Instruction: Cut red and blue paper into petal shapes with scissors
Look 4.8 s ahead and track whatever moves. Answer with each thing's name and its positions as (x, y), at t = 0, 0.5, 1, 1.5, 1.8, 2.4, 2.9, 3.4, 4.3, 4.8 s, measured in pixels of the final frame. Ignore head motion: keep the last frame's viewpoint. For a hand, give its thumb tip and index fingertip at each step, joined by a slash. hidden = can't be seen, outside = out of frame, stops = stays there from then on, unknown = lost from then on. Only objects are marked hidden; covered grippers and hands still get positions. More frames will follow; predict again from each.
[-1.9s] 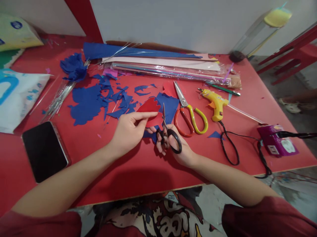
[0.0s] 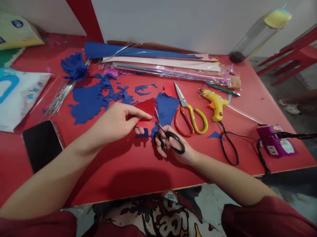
black-handled scissors: (164, 136) (163, 136) (161, 137) (161, 139) (160, 139) (165, 135) (167, 134) (168, 133) (172, 124) (177, 122)
red petal template with blue paper: (146, 113) (145, 115) (143, 116) (142, 119) (142, 119) (148, 115) (150, 115) (151, 115) (151, 115) (160, 125)
left hand: (139, 118)/(151, 120) (137, 118)/(150, 121) (139, 119)/(147, 124) (140, 121)/(147, 126) (139, 120)/(147, 126) (143, 121)/(153, 123) (147, 121)/(158, 119) (149, 121)/(159, 117) (151, 120)/(156, 115) (159, 130)/(166, 125)
right hand: (169, 138)/(165, 138) (167, 139)/(164, 138) (166, 143)/(164, 138) (165, 144)/(164, 140) (165, 145)/(164, 139) (173, 143)/(165, 138) (174, 139)/(165, 135) (175, 138)/(167, 135) (166, 129)/(174, 126) (165, 130)/(179, 124)

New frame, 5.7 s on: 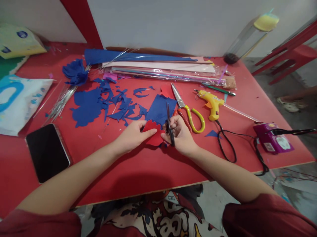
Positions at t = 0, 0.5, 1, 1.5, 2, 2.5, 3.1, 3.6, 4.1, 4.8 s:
black-handled scissors: (169, 128) (170, 128) (167, 130) (166, 135) stops
red petal template with blue paper: (154, 134) (154, 135) (135, 112) (142, 120) (143, 126) (147, 127) (149, 129) (151, 128) stops
left hand: (159, 130)/(155, 134) (157, 129)/(150, 136) (136, 108)/(136, 109) (144, 116)/(139, 118) (147, 123)/(142, 120) (148, 120)/(139, 119) (152, 121)/(145, 122) (152, 120)/(143, 122) (153, 120)/(146, 121) (156, 120)/(151, 122)
right hand: (160, 138)/(172, 126) (160, 138)/(173, 126) (169, 135)/(169, 131) (169, 141)/(167, 137) (167, 143)/(167, 139) (170, 142)/(167, 139) (170, 138)/(164, 138) (171, 136)/(163, 139) (168, 136)/(163, 138) (164, 139)/(161, 140)

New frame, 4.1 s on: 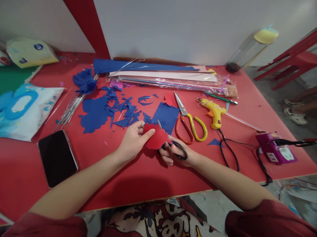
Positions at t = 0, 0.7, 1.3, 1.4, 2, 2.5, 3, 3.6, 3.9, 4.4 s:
left hand: (158, 130)/(151, 131) (161, 131)/(156, 131) (161, 129)/(154, 130) (161, 129)/(153, 130) (162, 131)/(158, 130) (161, 130)/(157, 129) (162, 130)/(157, 129) (161, 129)/(158, 128) (160, 130)/(157, 128) (159, 134)/(156, 131)

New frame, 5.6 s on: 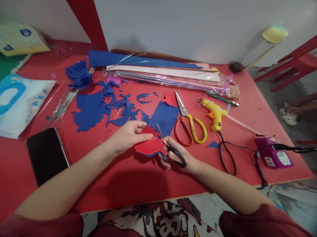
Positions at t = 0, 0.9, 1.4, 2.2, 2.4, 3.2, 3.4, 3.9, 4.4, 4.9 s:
red petal template with blue paper: (150, 143) (148, 143) (146, 142) (144, 142) (144, 144) (144, 146) (144, 147) (144, 146) (143, 146) (144, 148)
left hand: (157, 138)/(154, 134) (155, 137)/(154, 134) (153, 137)/(151, 136) (151, 137)/(148, 134) (151, 138)/(144, 136) (152, 142)/(151, 139) (152, 142)/(151, 139) (151, 141)/(146, 138) (150, 140)/(147, 135) (152, 144)/(149, 142)

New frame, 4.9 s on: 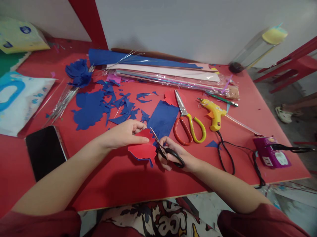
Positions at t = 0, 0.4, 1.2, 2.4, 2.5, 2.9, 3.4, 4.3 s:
black-handled scissors: (165, 150) (165, 149) (165, 147) (161, 152) (162, 152) (166, 145) (170, 140) (175, 137)
red petal template with blue paper: (143, 147) (144, 150) (146, 149) (138, 151) (138, 151) (138, 134) (151, 160) (157, 152)
left hand: (152, 142)/(148, 140) (153, 144)/(148, 143) (153, 144)/(145, 141) (146, 146)/(142, 145) (146, 146)/(142, 144) (144, 131)/(141, 127) (156, 153)/(161, 134) (160, 139)/(160, 145)
right hand: (168, 155)/(163, 148) (167, 154)/(163, 148) (168, 152)/(165, 147) (164, 157)/(163, 149) (166, 157)/(162, 149) (168, 148)/(164, 144) (161, 150)/(170, 138) (164, 142)/(178, 135)

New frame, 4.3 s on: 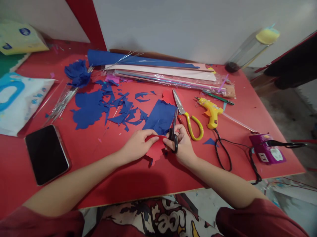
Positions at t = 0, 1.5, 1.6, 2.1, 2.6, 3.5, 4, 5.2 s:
black-handled scissors: (173, 135) (162, 145) (162, 145) (162, 144) (162, 143) (161, 145) (161, 147) (162, 143)
red petal template with blue paper: (155, 149) (138, 141) (138, 141) (139, 141) (140, 140) (137, 140) (133, 142) (133, 142)
left hand: (158, 137)/(158, 142) (145, 128)/(145, 132) (145, 128)/(144, 133) (146, 128)/(144, 134) (146, 128)/(145, 132) (145, 128)/(144, 132) (141, 131)/(143, 134) (142, 131)/(143, 135)
right hand: (162, 139)/(176, 133) (169, 156)/(162, 144) (170, 156)/(162, 145) (169, 154)/(163, 145) (168, 153)/(163, 145) (168, 154)/(163, 145) (166, 156)/(162, 146) (164, 151)/(165, 142)

